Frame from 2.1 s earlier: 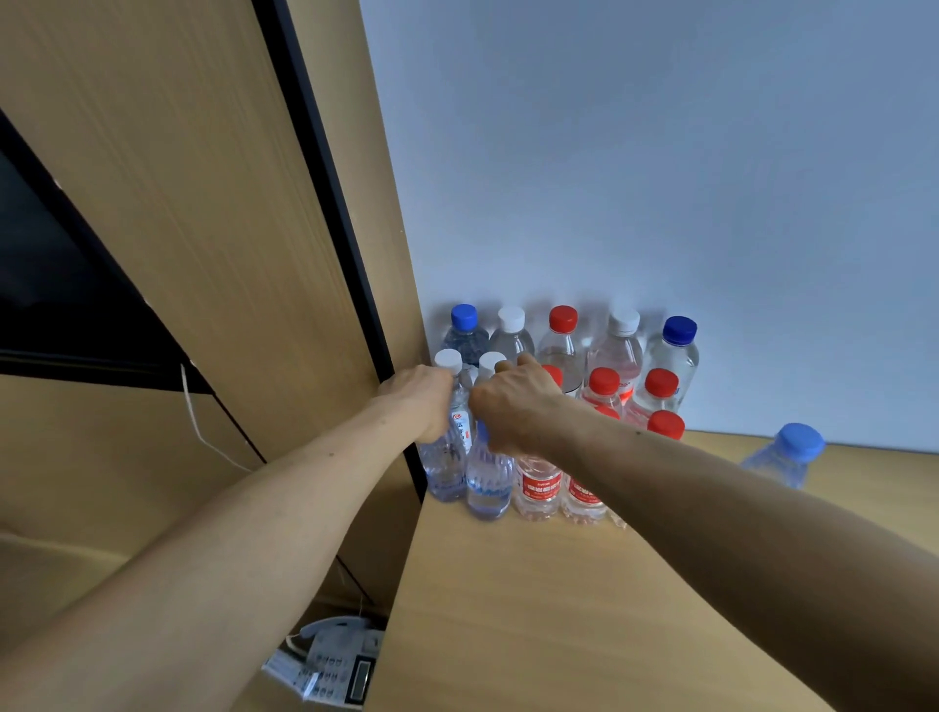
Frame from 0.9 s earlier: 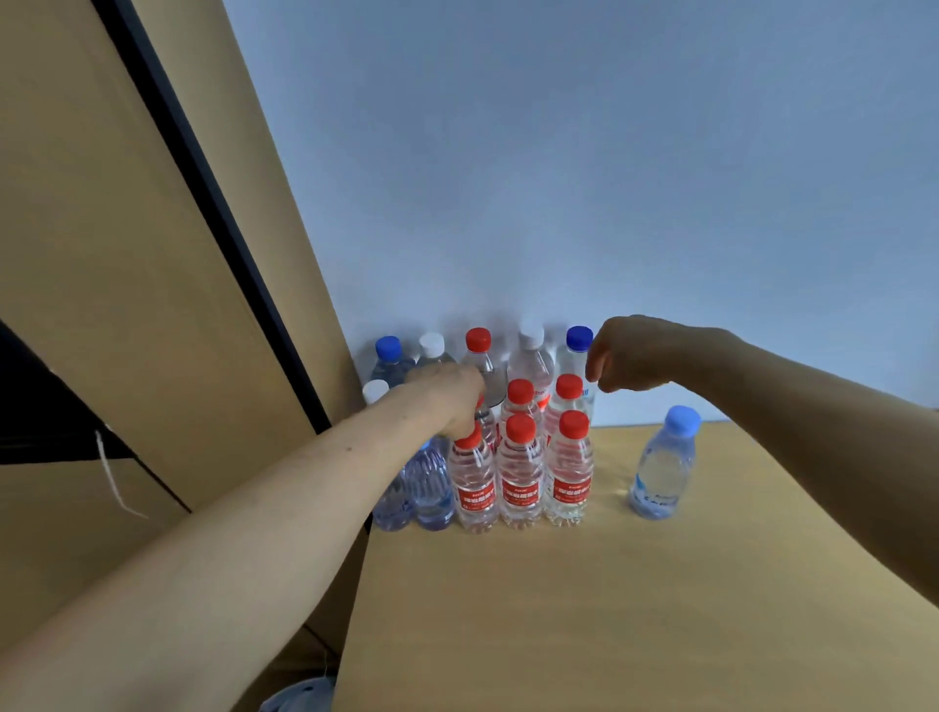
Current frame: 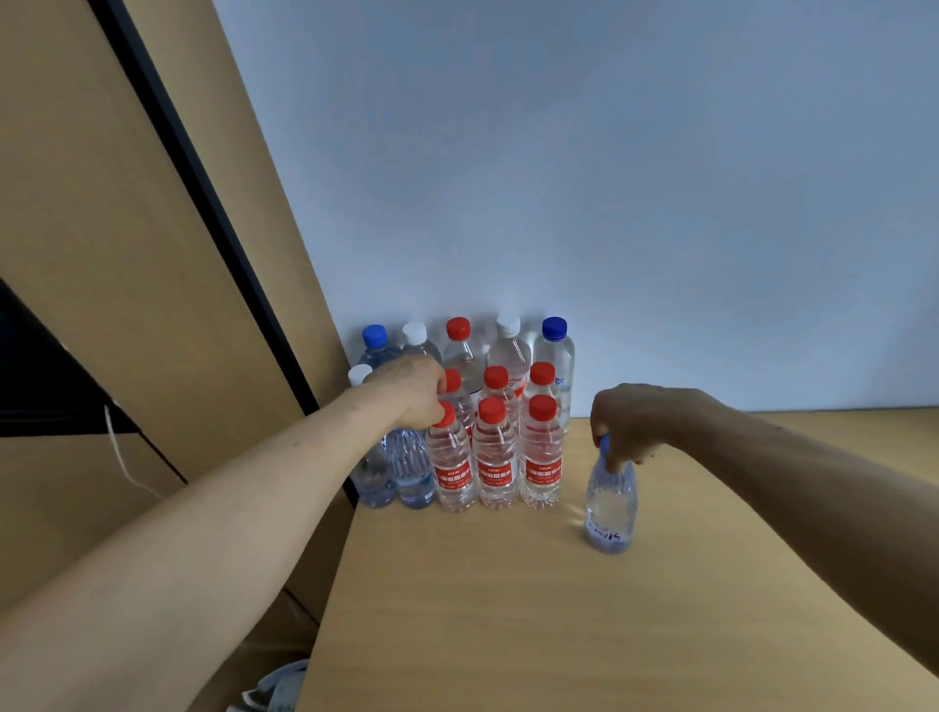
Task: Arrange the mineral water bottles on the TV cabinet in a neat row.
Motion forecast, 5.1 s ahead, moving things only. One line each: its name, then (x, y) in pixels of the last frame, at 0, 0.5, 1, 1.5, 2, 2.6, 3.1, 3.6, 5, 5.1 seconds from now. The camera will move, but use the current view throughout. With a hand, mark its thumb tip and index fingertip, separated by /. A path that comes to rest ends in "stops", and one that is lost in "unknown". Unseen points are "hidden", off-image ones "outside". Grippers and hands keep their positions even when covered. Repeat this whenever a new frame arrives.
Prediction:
small ribbed bottle with light blue cap: (612, 501) (449, 514) (389, 517) (394, 516) (405, 531) stops
bottle with red cap and red label: (450, 461) (450, 461) (450, 461) (450, 461) (450, 461) (450, 461) (450, 461) (450, 461) (508, 463) (498, 464)
bottle with red cap and red label: (496, 455) (496, 455) (496, 455) (496, 455) (496, 455) (496, 455) (496, 455) (496, 455) (569, 450) (563, 448)
bottle with red cap and red label: (541, 452) (541, 452) (541, 452) (541, 452) (525, 453) (574, 436) (582, 411) (572, 421) stops
left hand: (434, 408)/(436, 398) (367, 461)/(372, 453) (358, 511)/(366, 467) (387, 499)/(381, 475) (448, 422)/(449, 399) (486, 430)/(487, 408) (490, 427)/(486, 406) (495, 433)/(487, 395) (513, 437)/(511, 404) (504, 437)/(500, 401)
right hand: (609, 474)/(605, 447) (443, 478)/(440, 455) (372, 472)/(379, 459) (408, 454)/(396, 440) (531, 407)/(532, 379) (580, 394)/(578, 384) (584, 372)/(577, 362) (585, 356)/(567, 334) (572, 419)/(565, 400) (565, 418)/(556, 393)

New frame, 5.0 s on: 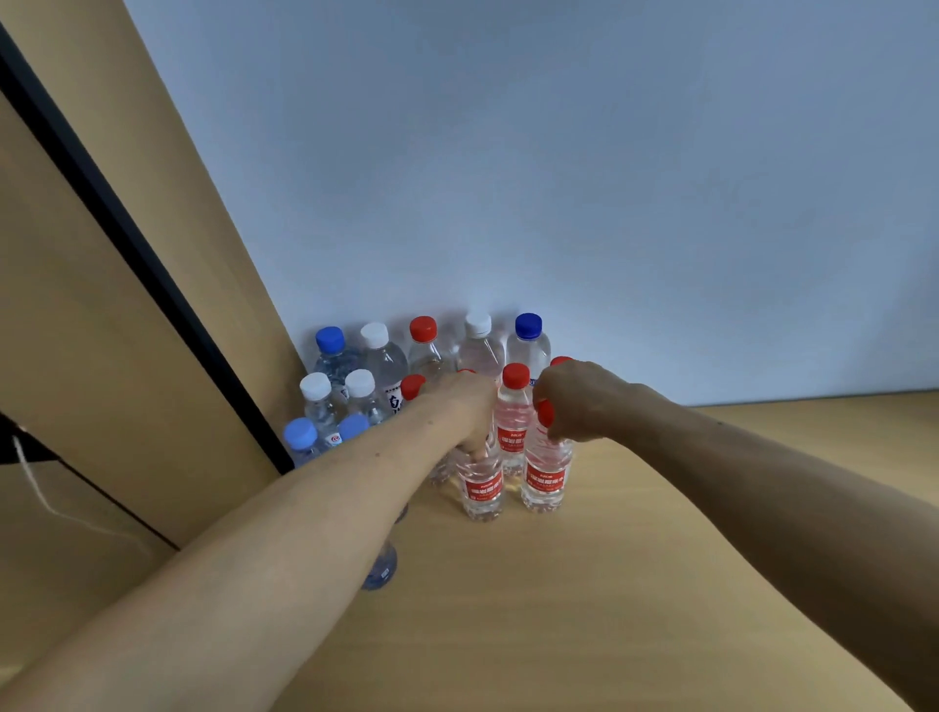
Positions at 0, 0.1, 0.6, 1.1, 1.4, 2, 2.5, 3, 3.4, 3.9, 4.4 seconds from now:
small ribbed bottle with light blue cap: (355, 430) (355, 430) (355, 430) (355, 430) (355, 430) (355, 430) (368, 487) (354, 484) (336, 493) (326, 489) (320, 486)
small ribbed bottle with light blue cap: (379, 565) (379, 565) (379, 565) (362, 542) (419, 493) (422, 488) (418, 477) (418, 477) (407, 480) (417, 481) (415, 478)
bottle with red cap and red label: (546, 464) (540, 462) (521, 467) (517, 472) (515, 471) (513, 472) (508, 477) (410, 496) stops
left hand: (485, 449)/(482, 411) (476, 449)/(471, 408) (472, 449)/(462, 411) (345, 518)/(325, 506) (398, 467)/(386, 455) (426, 446)/(400, 435) (377, 428)/(351, 419) (353, 440)/(354, 421) (378, 436)/(350, 418) (361, 445)/(345, 431) (366, 424)/(338, 421)
right hand: (549, 428)/(541, 405) (542, 426)/(531, 398) (521, 424)/(512, 406) (524, 427)/(517, 407) (524, 428)/(516, 404) (521, 426)/(513, 402) (525, 430)/(515, 406) (408, 420)/(380, 402) (389, 425)/(391, 410) (412, 423)/(404, 414) (413, 429)/(395, 414)

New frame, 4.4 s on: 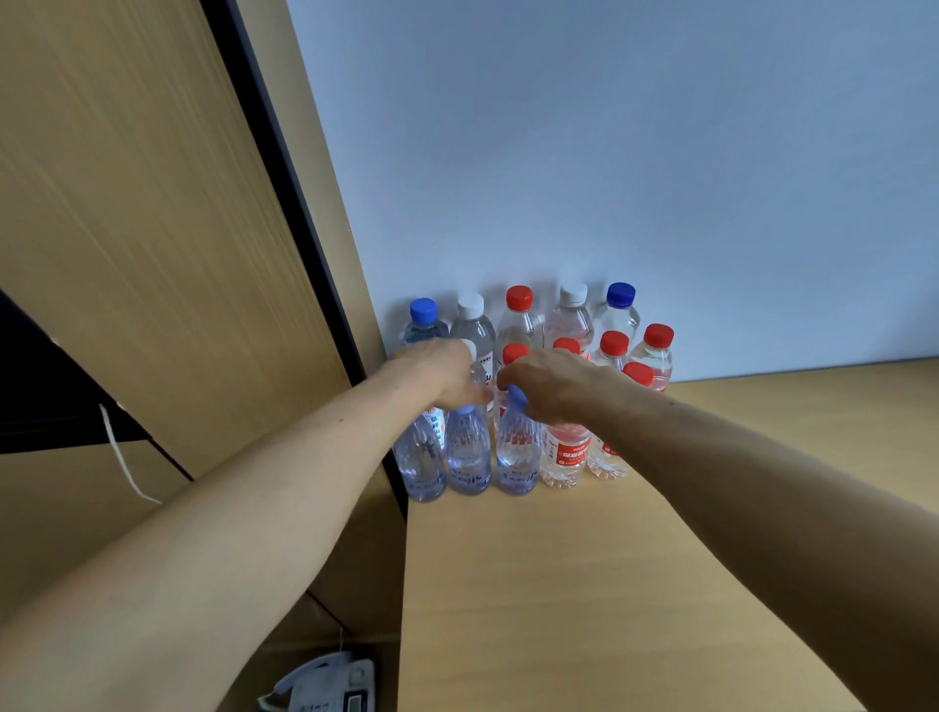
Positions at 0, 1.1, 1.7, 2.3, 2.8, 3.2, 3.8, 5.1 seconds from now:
bottle with red cap and red label: (566, 448) (566, 448) (566, 448) (571, 436) (569, 436) (575, 437) stops
bottle with red cap and red label: (609, 454) (609, 454) (609, 454) (659, 427) (642, 430) (638, 430) (628, 427) (624, 432)
left hand: (484, 390)/(456, 387) (414, 426)/(413, 406) (564, 404)/(557, 372) (582, 415)/(560, 379) (579, 421)/(563, 374) (575, 410)/(568, 376) (570, 374)/(562, 370) (579, 421)/(574, 376)
right hand: (524, 395)/(499, 382) (518, 397)/(496, 382) (636, 377)/(617, 346) (630, 389)/(620, 363) (617, 397)/(611, 369) (621, 396)/(617, 371) (646, 382)/(621, 356) (618, 398)/(608, 368)

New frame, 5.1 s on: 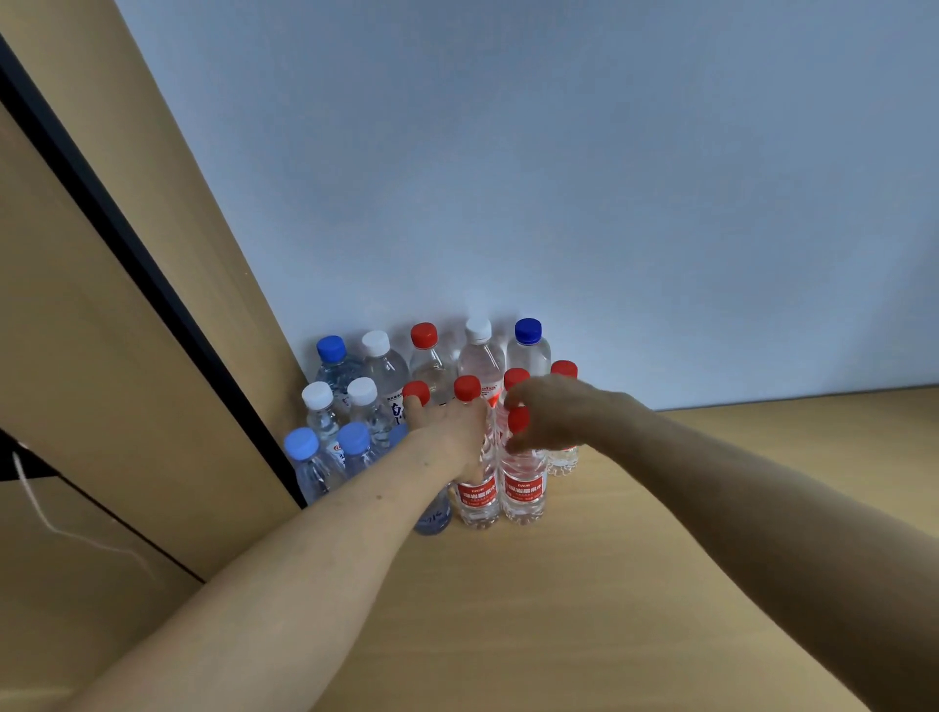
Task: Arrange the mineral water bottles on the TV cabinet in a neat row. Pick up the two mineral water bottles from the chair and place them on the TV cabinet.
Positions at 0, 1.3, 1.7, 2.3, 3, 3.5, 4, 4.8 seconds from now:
left hand: (474, 462)/(477, 415) (462, 561)/(481, 475) outside/(506, 639) outside unknown
right hand: (504, 440)/(505, 408) (547, 558)/(527, 501) outside/(580, 706) outside unknown

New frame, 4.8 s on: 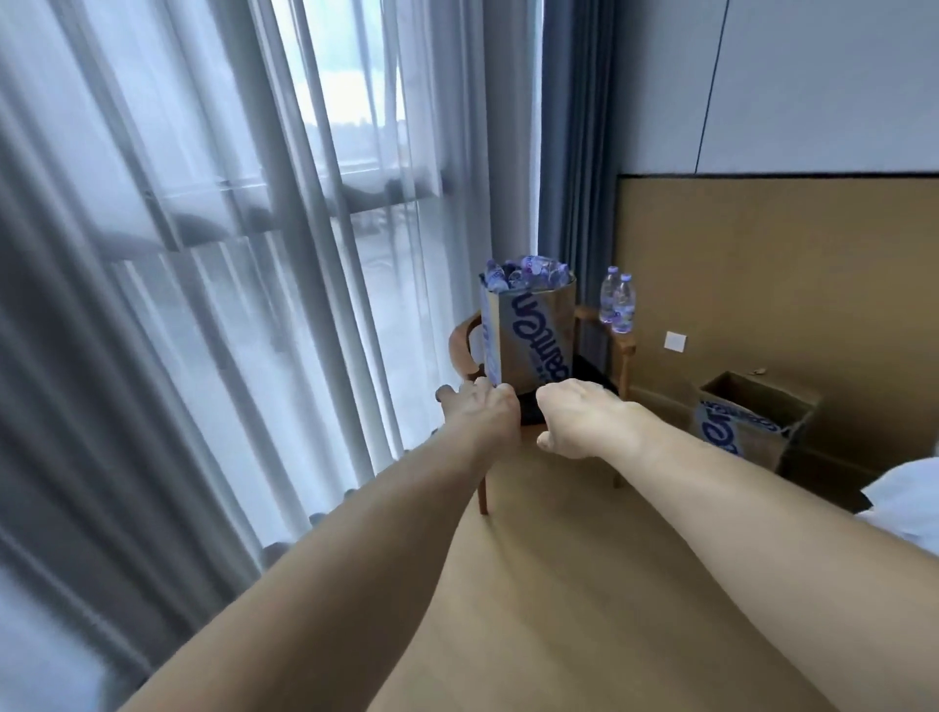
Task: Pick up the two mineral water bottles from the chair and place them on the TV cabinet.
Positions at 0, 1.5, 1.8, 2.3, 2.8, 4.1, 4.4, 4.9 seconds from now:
purple-capped bottle with colorful label: (624, 304) (624, 304) (624, 304) (626, 302) (623, 310) (530, 328) (467, 350) (296, 474)
purple-capped bottle with colorful label: (609, 295) (609, 295) (609, 295) (609, 295) (606, 295) (542, 314) (489, 320) (342, 392)
left hand: (497, 431)/(499, 397) (632, 275)/(626, 260) (630, 282)/(617, 270) (639, 288)/(620, 287) (637, 297)/(619, 294) (554, 305)/(539, 314) (491, 321)/(478, 326) (332, 402)/(277, 419)
right hand: (543, 427)/(547, 419) (657, 257)/(654, 253) (647, 256)/(641, 253) (621, 271)/(616, 263) (611, 282)/(610, 276) (548, 296)/(547, 287) (494, 299)/(495, 284) (335, 367)/(330, 353)

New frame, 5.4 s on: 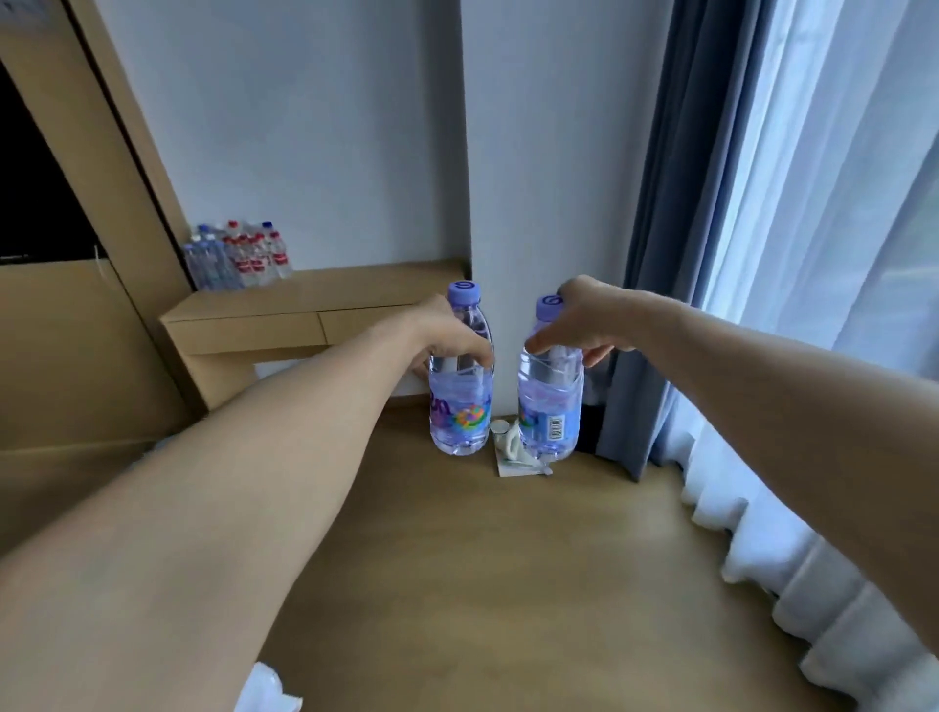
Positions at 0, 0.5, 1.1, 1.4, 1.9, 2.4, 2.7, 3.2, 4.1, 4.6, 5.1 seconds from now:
purple-capped bottle with colorful label: (461, 371) (369, 283) (335, 241) (318, 239) (302, 241) (308, 254) (311, 256) (304, 257) stops
purple-capped bottle with colorful label: (550, 382) (420, 281) (370, 235) (349, 231) (324, 234) (323, 242) (327, 248) (318, 245) (316, 244) stops
left hand: (490, 363)/(481, 345) (384, 269)/(381, 259) (349, 228)/(340, 222) (330, 226)/(323, 222) (307, 230)/(305, 225) (313, 244)/(303, 238) (316, 242)/(308, 247) (311, 242)/(303, 249) (291, 239)/(295, 234) stops
right hand: (520, 349)/(546, 317) (400, 260)/(417, 248) (355, 221)/(364, 216) (335, 220)/(344, 214) (313, 225)/(320, 220) (316, 236)/(321, 231) (319, 241)/(325, 237) (312, 238)/(316, 235) (315, 233)/(310, 231) stops

